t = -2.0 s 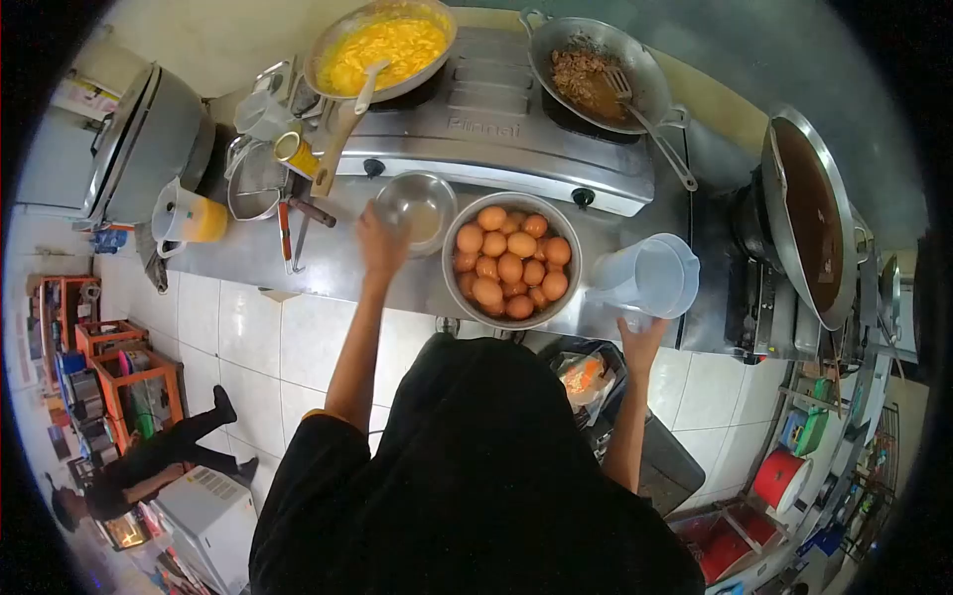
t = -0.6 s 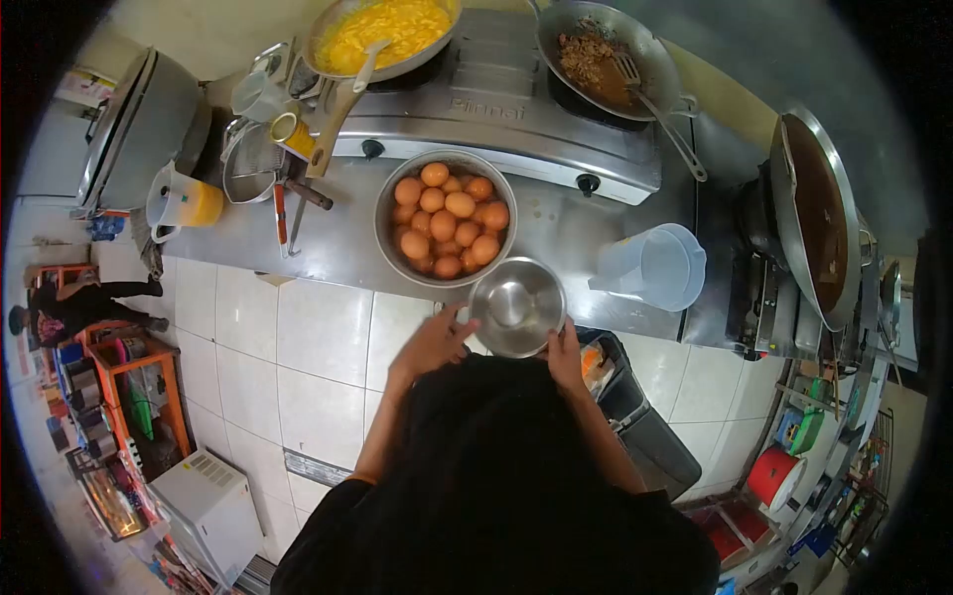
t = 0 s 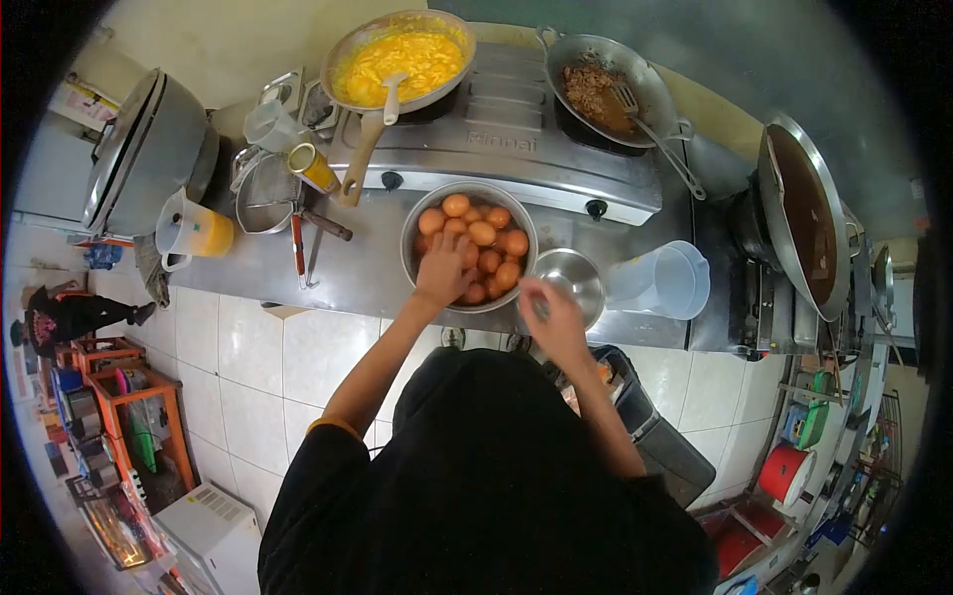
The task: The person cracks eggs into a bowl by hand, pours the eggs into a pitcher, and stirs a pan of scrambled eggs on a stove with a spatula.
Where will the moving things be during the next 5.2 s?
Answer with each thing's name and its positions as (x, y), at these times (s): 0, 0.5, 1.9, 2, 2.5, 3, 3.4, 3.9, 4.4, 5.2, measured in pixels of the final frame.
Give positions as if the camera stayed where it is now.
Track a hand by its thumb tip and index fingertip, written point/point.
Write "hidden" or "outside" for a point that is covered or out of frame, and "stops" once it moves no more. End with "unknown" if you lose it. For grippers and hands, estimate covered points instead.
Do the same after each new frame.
brown egg: hidden (435, 237) (569, 249) (569, 250) (582, 270) (576, 281) (584, 283) (570, 279) (610, 333) hidden
brown egg: hidden (477, 226) (598, 269) (598, 268) (601, 289) (589, 300) (597, 305) (596, 305) (611, 367) (612, 379)
left hand: (470, 271)/(466, 237) (421, 228)/(443, 216) (584, 253)/(585, 246) (577, 244)/(579, 246) (579, 282)/(587, 260) (572, 294)/(580, 267) (575, 292)/(588, 267) (572, 278)/(588, 267) (629, 352)/(619, 324) (465, 260)/(481, 244)
right hand: (524, 299)/(525, 280) (470, 241)/(487, 207) (597, 277)/(604, 251) (597, 275)/(606, 250) (578, 287)/(590, 260) (573, 295)/(588, 274) (583, 298)/(601, 275) (584, 299)/(599, 277) (600, 349)/(626, 342) (601, 379)/(622, 371)

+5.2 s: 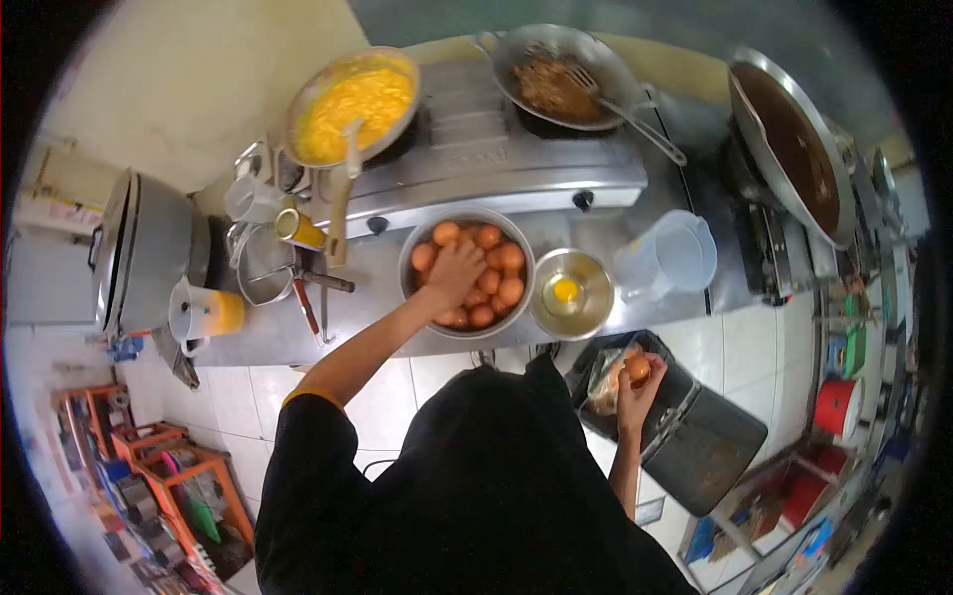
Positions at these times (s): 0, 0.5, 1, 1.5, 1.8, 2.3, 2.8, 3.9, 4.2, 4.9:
brown egg: (637, 367) (549, 314) (460, 270) (479, 270) (565, 291) (601, 295) (599, 295) (596, 299) (596, 304) (633, 357)
brown egg: hidden hidden (449, 269) (455, 273) (529, 278) (585, 279) (584, 279) (582, 281) (581, 286) (637, 331)
left hand: (466, 285)/(478, 265) (476, 278)/(476, 271) (429, 248)/(462, 245) (445, 258)/(468, 250) (536, 295)/(539, 254) (581, 290)/(588, 260) (579, 293)/(586, 263) (573, 290)/(584, 267) (573, 294)/(590, 272) (636, 352)/(639, 320)
right hand: (626, 370)/(645, 357) (537, 325)/(561, 300) (458, 283)/(478, 252) (470, 283)/(492, 254) (540, 295)/(542, 264) (584, 289)/(594, 266) (583, 289)/(593, 267) (582, 292)/(593, 270) (582, 296)/(593, 276) (618, 337)/(645, 327)

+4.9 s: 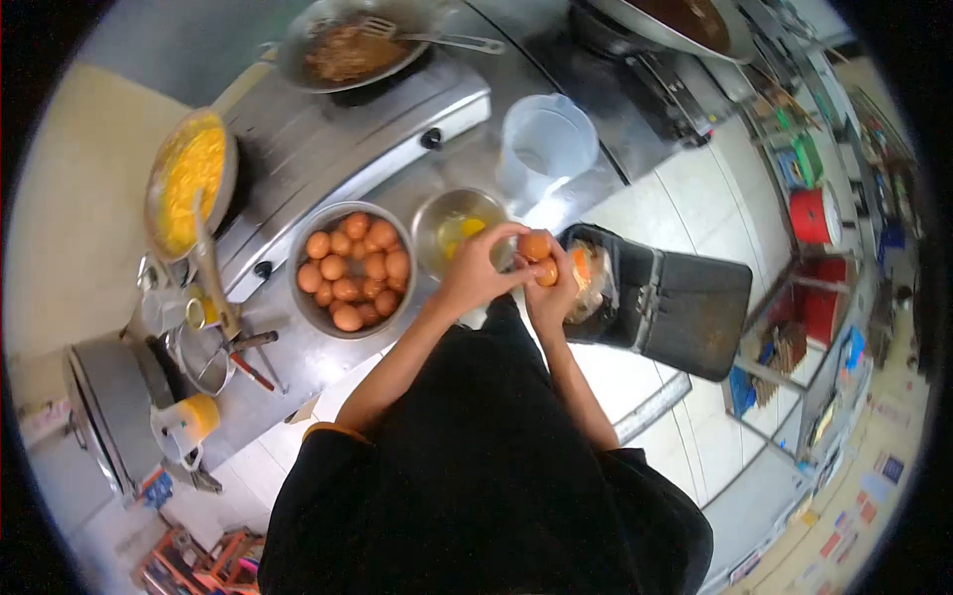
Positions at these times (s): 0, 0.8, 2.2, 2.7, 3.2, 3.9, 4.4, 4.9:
brown egg: (545, 272) (431, 265) (460, 214) (470, 220) (585, 266) hidden hidden hidden
brown egg: hidden (344, 264) (439, 222) (451, 223) (377, 265) hidden hidden (329, 276)
left hand: (537, 270)/(527, 234) (342, 270)/(340, 247) (459, 235)/(449, 205) (447, 229)/(450, 209) (407, 271)/(394, 256) (377, 295)/(366, 291) (353, 293)/(346, 292) (312, 278)/(319, 251)
right hand: (519, 259)/(543, 235) (425, 285)/(437, 238) (463, 228)/(456, 202) (483, 231)/(466, 212) (568, 273)/(594, 244) (424, 275)/(414, 252) (366, 306)/(340, 272) (345, 286)/(352, 242)

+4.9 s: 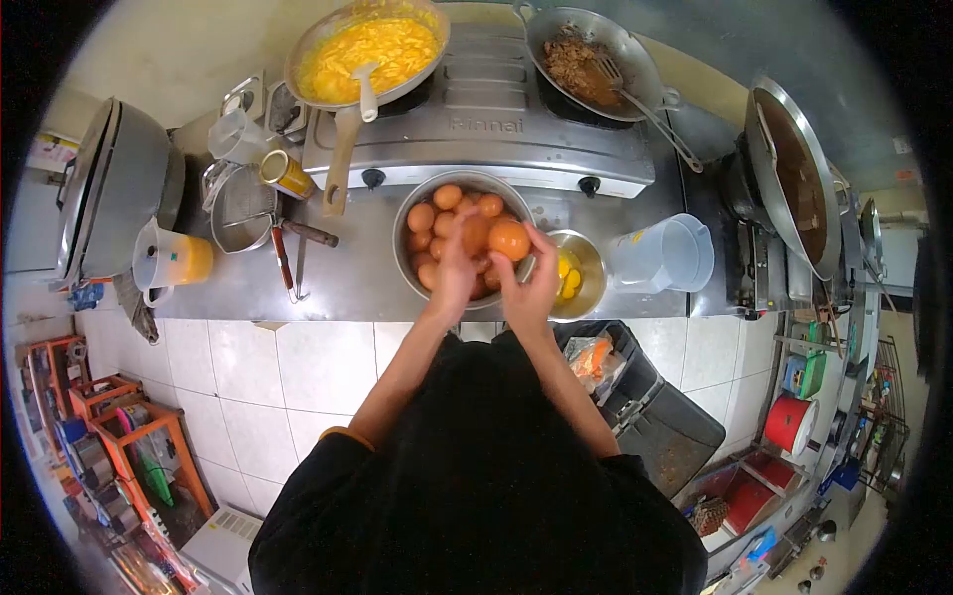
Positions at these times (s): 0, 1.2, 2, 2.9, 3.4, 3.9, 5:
brown egg: (474, 235) (569, 252) hidden hidden (486, 239) (578, 255) (584, 267)
brown egg: (509, 241) (585, 264) hidden hidden hidden hidden hidden
brown egg: hidden hidden hidden (466, 251) (515, 239) (605, 266) (594, 288)
left hand: (462, 225)/(476, 207) (563, 258)/(573, 242) (466, 259)/(455, 255) (428, 220)/(448, 211) (485, 238)/(498, 217) (584, 267)/(583, 241) (578, 277)/(594, 258)
right hand: (491, 255)/(526, 226) (587, 280)/(593, 254) (631, 338)/(656, 330) (458, 260)/(464, 227) (510, 253)/(522, 221) (586, 270)/(588, 246) (581, 283)/(598, 261)

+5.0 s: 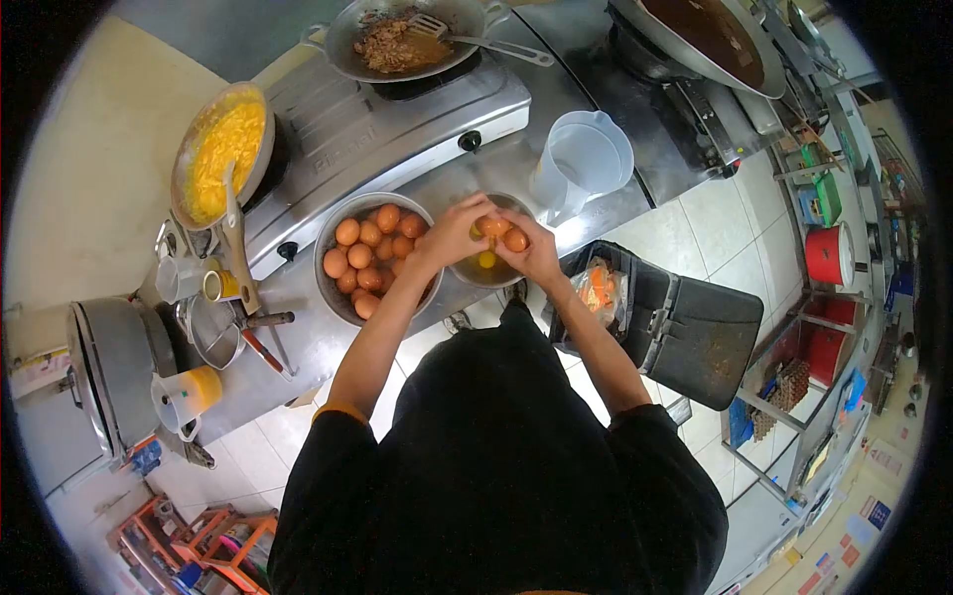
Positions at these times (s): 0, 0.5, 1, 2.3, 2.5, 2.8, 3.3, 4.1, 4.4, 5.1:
white spatula: (231, 190) (231, 190) (231, 190) (206, 152) (209, 188) (222, 169) (235, 143) (249, 146) (206, 139) (207, 211)
brown egg: (491, 226) (483, 222) (623, 298) hidden hidden hidden hidden hidden hidden hidden
brown egg: (514, 239) (517, 242) (623, 321) hidden hidden hidden hidden hidden hidden hidden
left hand: (489, 239)/(495, 212) (478, 229)/(489, 212) (597, 330)/(608, 294) (234, 264)/(251, 254) (229, 263)/(247, 256) stops
right hand: (499, 242)/(502, 213) (505, 243)/(506, 214) (613, 302)/(637, 293) (215, 134)/(213, 132) (208, 157)/(207, 157) (238, 165)/(227, 159) (261, 140)/(246, 135) (251, 143)/(256, 138) (224, 126)/(204, 137) (204, 207)/(207, 200)

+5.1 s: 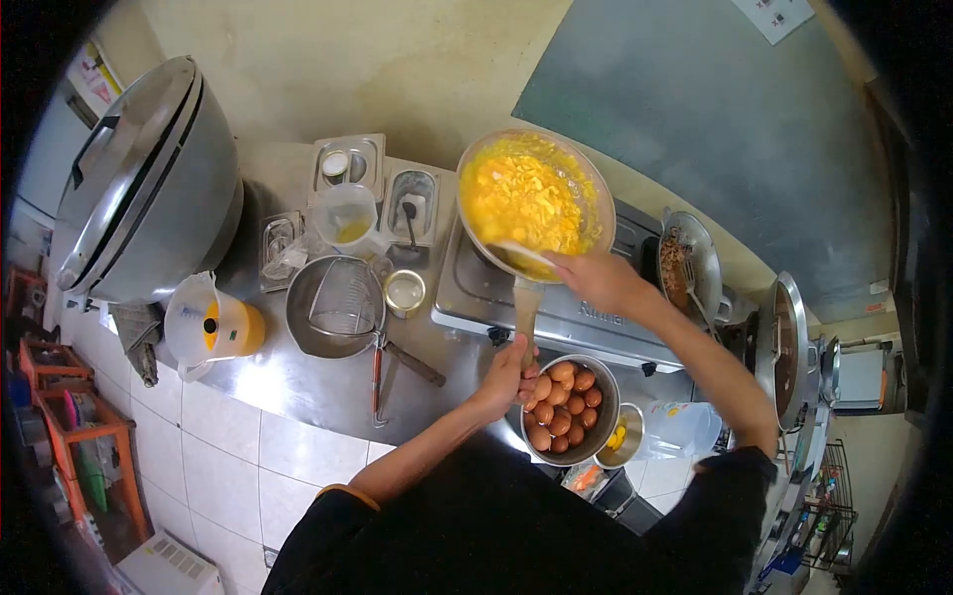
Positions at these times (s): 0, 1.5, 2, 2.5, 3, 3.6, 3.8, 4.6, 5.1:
white spatula: (523, 254) (596, 218) (583, 177) (578, 260) (562, 199) (570, 190) (533, 193) (570, 250) (570, 250)
left hand: (521, 334)/(536, 355) (530, 352)/(539, 358) (522, 332)/(542, 357) (532, 328)/(552, 349) (521, 350)/(532, 350) (514, 333)/(529, 353) (513, 329)/(526, 351) (506, 361)/(516, 359) (556, 402)/(568, 392)
right hand: (558, 272)/(546, 257) (624, 233)/(625, 227) (622, 186)/(611, 170) (601, 254)/(621, 263) (583, 231)/(583, 229) (591, 223)/(591, 222) (555, 221)/(556, 220) (607, 419)/(607, 403) (580, 430)/(595, 409)

